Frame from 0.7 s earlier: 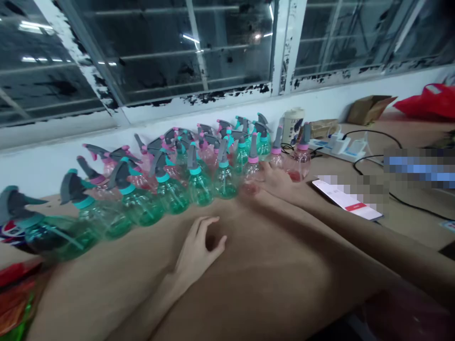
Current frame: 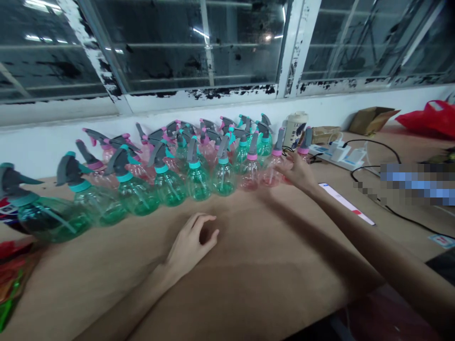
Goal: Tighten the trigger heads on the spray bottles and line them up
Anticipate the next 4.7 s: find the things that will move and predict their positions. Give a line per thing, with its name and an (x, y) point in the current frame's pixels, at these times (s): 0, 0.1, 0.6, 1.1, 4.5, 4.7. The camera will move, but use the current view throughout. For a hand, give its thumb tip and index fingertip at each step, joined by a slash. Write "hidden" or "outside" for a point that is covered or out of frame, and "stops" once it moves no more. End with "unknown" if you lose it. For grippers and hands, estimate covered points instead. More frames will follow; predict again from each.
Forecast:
pink spray bottle with grey trigger: (275, 163) (274, 164) (286, 186) (216, 236) hidden (197, 244)
left hand: (213, 230)/(215, 222) (213, 230)/(214, 222) (217, 233)/(215, 224) (223, 241)/(208, 199) unknown
right hand: (274, 166)/(286, 153) (270, 164)/(282, 151) (275, 190)/(290, 173) (198, 264)/(222, 235) (228, 224)/(228, 209) (228, 224)/(229, 207)

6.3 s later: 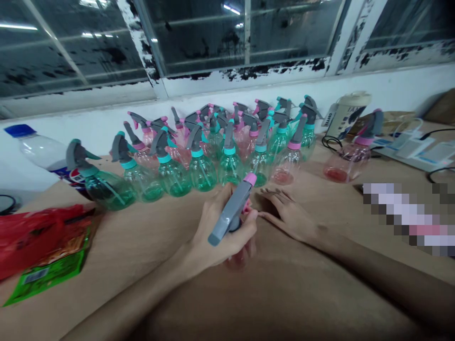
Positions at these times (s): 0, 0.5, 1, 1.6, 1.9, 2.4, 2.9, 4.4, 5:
pink spray bottle with grey trigger: (238, 232) (235, 226) (236, 226) (235, 232) (242, 228) (328, 180) (323, 159) (319, 155) (319, 155)
pink spray bottle with grey trigger: (353, 154) (353, 154) (353, 154) (353, 154) (353, 154) (353, 154) (353, 154) (367, 174) (239, 229)
left hand: (251, 213)/(248, 210) (249, 207)/(246, 186) (251, 208)/(247, 191) (254, 211)/(241, 187) (264, 226)/(245, 183) (252, 223)/(248, 207) (250, 223)/(249, 210) (249, 218)/(247, 208) (258, 215)/(239, 173)
right hand: (260, 215)/(260, 194) (260, 215)/(259, 194) (261, 218)/(257, 201) (228, 281)/(232, 224) (228, 256)/(231, 236) (316, 188)/(328, 173) (317, 165)/(330, 154) (343, 179)/(355, 168) (221, 249)/(229, 225)

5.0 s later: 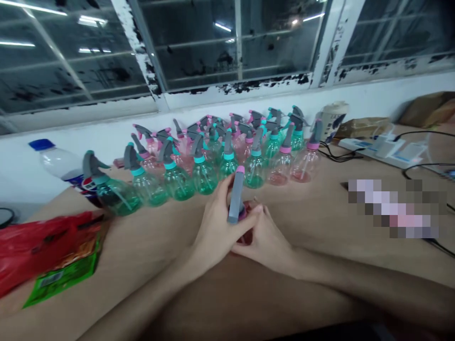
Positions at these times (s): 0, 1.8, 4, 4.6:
pink spray bottle with grey trigger: (242, 216) (223, 209) stops
left hand: (256, 208)/(239, 174) (230, 196)/(229, 182) (231, 198)/(228, 193) (230, 196)/(230, 183)
right hand: (226, 242)/(232, 221) (241, 222)/(237, 209) (245, 216)/(244, 200) (243, 221)/(240, 199)

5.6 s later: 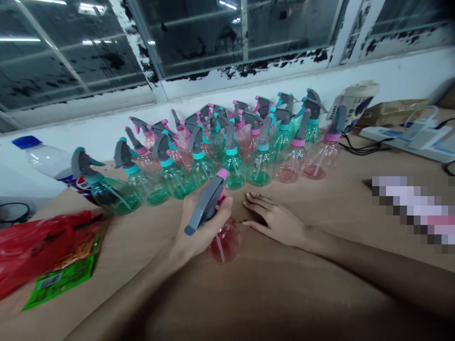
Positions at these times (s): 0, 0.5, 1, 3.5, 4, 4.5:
pink spray bottle with grey trigger: (219, 227) (220, 225) hidden (370, 147) (365, 162) (365, 162)
green spray bottle with grey trigger: (107, 189) (107, 189) (107, 189) (107, 189) (98, 209) (91, 229)
left hand: (230, 200)/(228, 202) (230, 202)/(228, 181) unknown
right hand: (247, 224)/(243, 203) (246, 224)/(244, 197) (246, 225)/(244, 199) (343, 155)/(346, 151) unknown

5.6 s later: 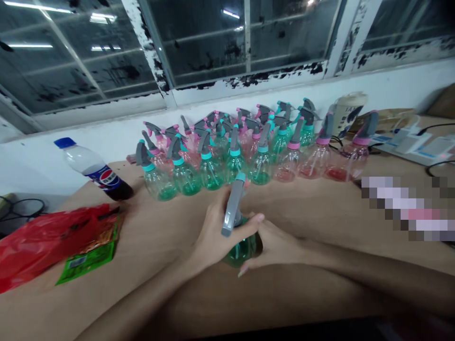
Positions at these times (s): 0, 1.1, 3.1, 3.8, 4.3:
green spray bottle with grey trigger: (238, 232) (235, 215) (234, 221) (236, 217) (235, 215)
left hand: (260, 216)/(248, 186) (245, 203)/(250, 189) (241, 207)/(248, 187) (242, 205)/(247, 188) (244, 201)/(247, 190)
right hand: (243, 279)/(228, 223) (255, 214)/(248, 199) (256, 211)/(249, 201) (264, 217)/(257, 200) (265, 217)/(256, 201)

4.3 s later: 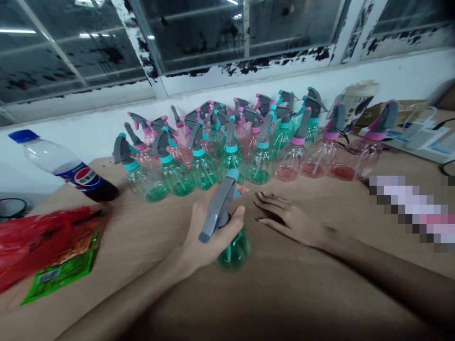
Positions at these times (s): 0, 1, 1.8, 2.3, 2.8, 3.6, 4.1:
green spray bottle with grey trigger: (229, 232) (227, 232) (229, 228) (228, 232) (167, 223) (107, 214) (112, 194)
left hand: (240, 209)/(244, 195) (241, 211)/(237, 202) (246, 212)/(235, 178) (247, 213)/(241, 196) unknown

